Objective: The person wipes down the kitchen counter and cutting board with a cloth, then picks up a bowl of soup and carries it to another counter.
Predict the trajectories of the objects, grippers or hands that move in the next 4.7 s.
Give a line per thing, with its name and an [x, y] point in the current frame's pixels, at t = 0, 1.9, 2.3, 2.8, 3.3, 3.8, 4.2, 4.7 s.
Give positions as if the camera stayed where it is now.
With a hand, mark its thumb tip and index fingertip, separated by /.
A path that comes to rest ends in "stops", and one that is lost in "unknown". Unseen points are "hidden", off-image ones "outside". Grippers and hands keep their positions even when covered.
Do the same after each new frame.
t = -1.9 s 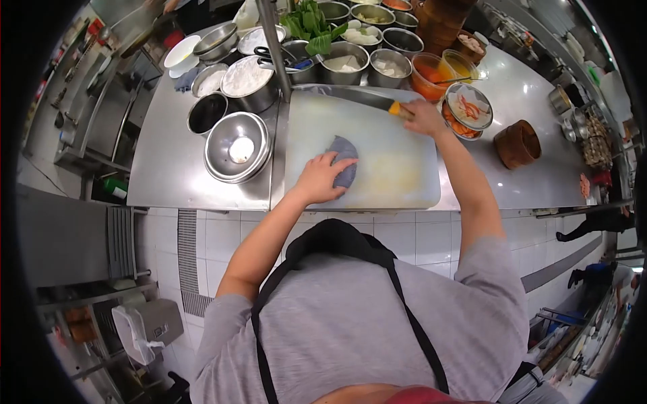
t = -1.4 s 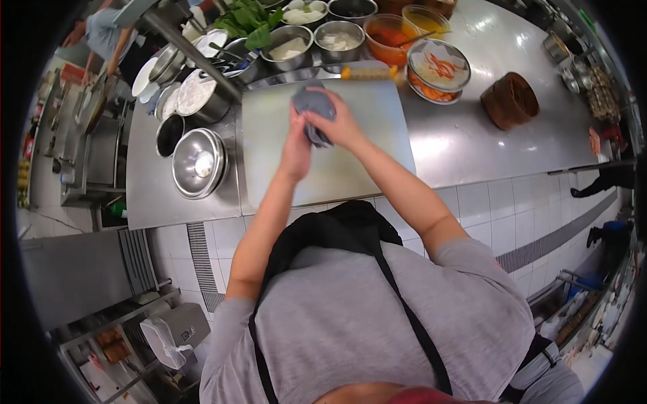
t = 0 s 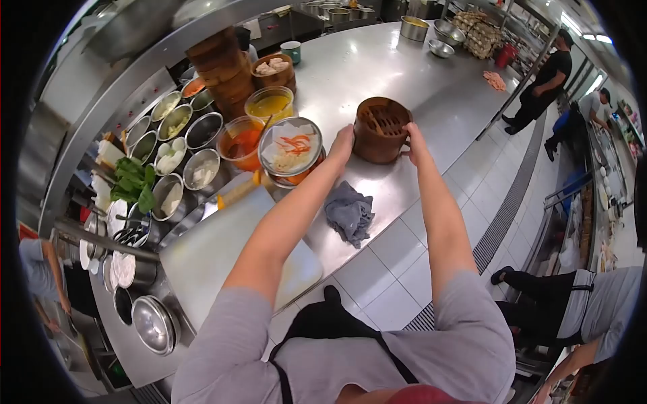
grey cloth: [349, 213] [349, 213] [346, 199] [349, 141] [316, 227] [182, 260] [165, 270] [175, 345]
stack of steel mixing bowls: [155, 324] [155, 324] [155, 324] [155, 324] [155, 324] [155, 324] [158, 338] outside

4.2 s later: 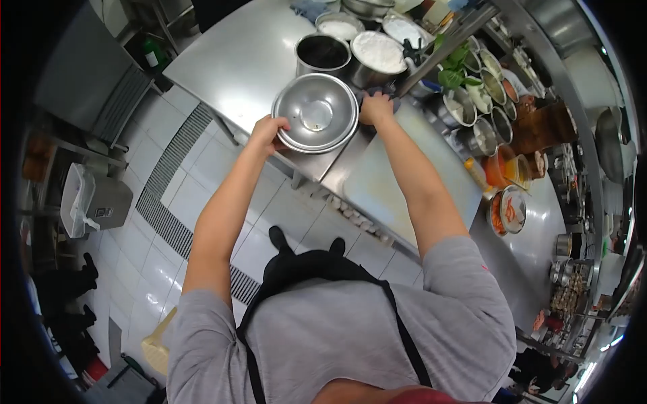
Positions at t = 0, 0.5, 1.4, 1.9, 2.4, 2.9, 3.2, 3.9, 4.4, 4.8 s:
grey cloth: [378, 102] [310, 137] [269, 42] [363, 99] [375, 145] [405, 150] stops
stack of steel mixing bowls: [315, 112] [165, 190] [150, 244] [161, 204] [278, 127] [357, 104] stops
left hand: [286, 123]/[284, 117] [151, 211]/[151, 200] [147, 267]/[145, 258] [151, 228]/[152, 219] [246, 139]/[250, 129] [336, 110]/[329, 111] [314, 132]/[310, 131] [306, 162]/[303, 163] [307, 167]/[306, 169] [300, 177]/[298, 178]
right hand: [365, 105]/[367, 96] [315, 133]/[314, 115] [251, 49]/[251, 44] [360, 111]/[363, 100] [379, 145]/[386, 129] [469, 185]/[470, 182] [485, 125]/[486, 120] [462, 99]/[456, 94] [451, 102]/[451, 100] [455, 105]/[459, 98]

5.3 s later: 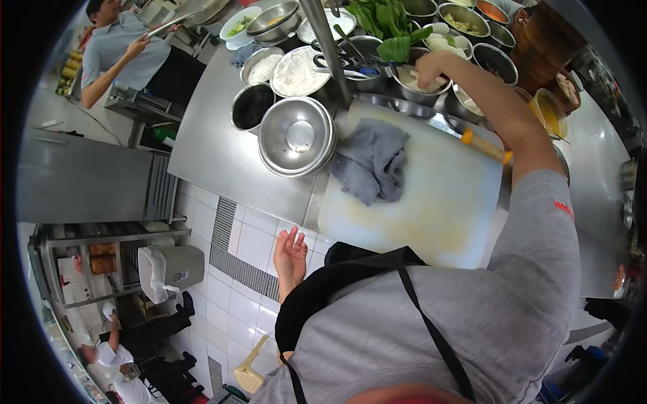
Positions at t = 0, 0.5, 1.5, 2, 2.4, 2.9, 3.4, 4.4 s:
grey cloth: [371, 161] [371, 161] [371, 161] [371, 161] [371, 161] [371, 161] [295, 210] [507, 298]
white tofu slices: [428, 80] [425, 80] [315, 88] [169, 77] [157, 100] hidden hidden hidden
left hand: [283, 230]/[285, 230] [282, 235]/[284, 234] [238, 219]/[240, 219] [175, 210]/[177, 209] [171, 202]/[174, 201] [206, 197]/[209, 195] [237, 216]/[240, 213] [305, 253]/[316, 239]
right hand: [424, 81]/[426, 73] [429, 89]/[415, 71] [335, 56]/[324, 54] [177, 75]/[181, 64] [139, 73]/[142, 67] [309, 149]/[318, 145] [284, 222]/[283, 210] [509, 299]/[510, 300]

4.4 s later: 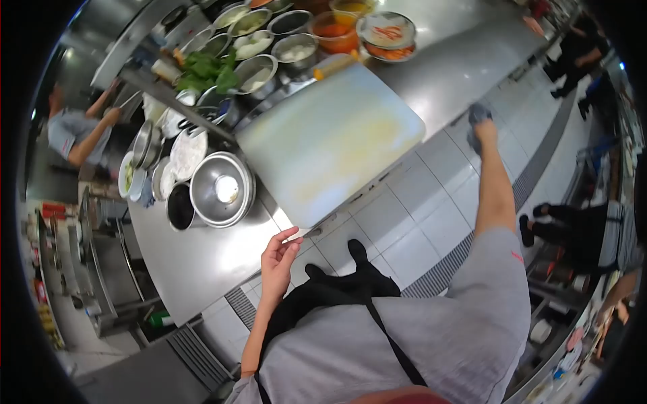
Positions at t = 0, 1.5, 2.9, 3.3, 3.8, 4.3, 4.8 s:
grey cloth: [478, 123] [426, 92] stops
left hand: [297, 242]/[295, 226] [180, 293]/[186, 297] [158, 276]/[160, 274] [183, 276]/[185, 274] [387, 336]/[387, 332] [495, 336]/[494, 334] [561, 305]/[561, 304]
right hand: [477, 119]/[480, 120] [184, 222]/[184, 220] [192, 275]/[193, 273] [241, 285]/[245, 284] [423, 355]/[425, 354] [487, 360]/[496, 356] [531, 342]/[536, 340]

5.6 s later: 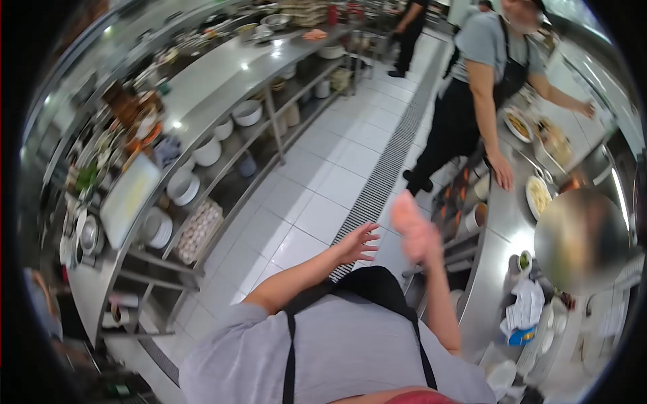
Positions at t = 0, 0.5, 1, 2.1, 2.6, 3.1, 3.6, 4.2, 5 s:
pink cloth: [409, 222] [318, 218] [304, 238] [400, 232] [417, 248] [492, 311] stops
left hand: [367, 220]/[377, 224] [320, 218]/[308, 206] [263, 211]/[299, 206] [419, 240]/[422, 234] [430, 243]/[434, 237] [359, 236]/[363, 229] [340, 233]/[345, 230] [237, 284]/[240, 279] [164, 353]/[165, 347]
right hand: [422, 232]/[412, 222] [315, 255]/[304, 226] [315, 246]/[294, 230] [403, 233]/[394, 224] [436, 231]/[432, 224] [501, 289]/[506, 284] [399, 226]/[402, 212] [332, 268]/[327, 254] [235, 314]/[228, 301]

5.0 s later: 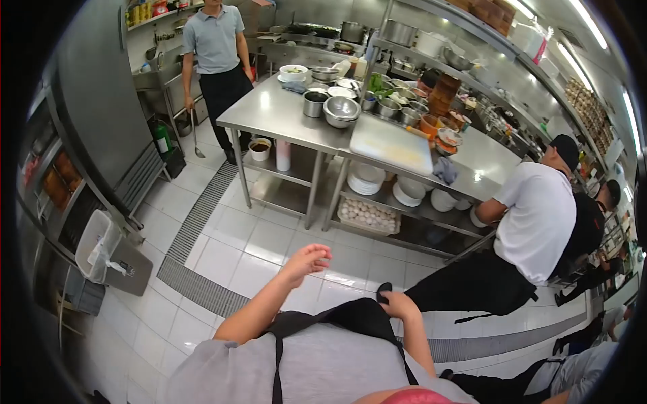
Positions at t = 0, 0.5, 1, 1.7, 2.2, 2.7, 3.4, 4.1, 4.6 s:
left hand: [323, 250]/[328, 248] [199, 273]/[200, 274] [201, 272]/[203, 276] [274, 114]/[272, 118] [285, 121]/[282, 124] [287, 118]/[283, 122] [286, 119]/[282, 123] [285, 117]/[282, 121] [264, 111]/[262, 117]
right hand: [379, 304]/[383, 293] [323, 272]/[329, 272] [341, 284]/[344, 290] [361, 247]/[363, 251] [357, 284]/[354, 291] [365, 284]/[360, 290] [362, 285]/[360, 291] [358, 247]/[359, 250] [339, 155]/[331, 164]

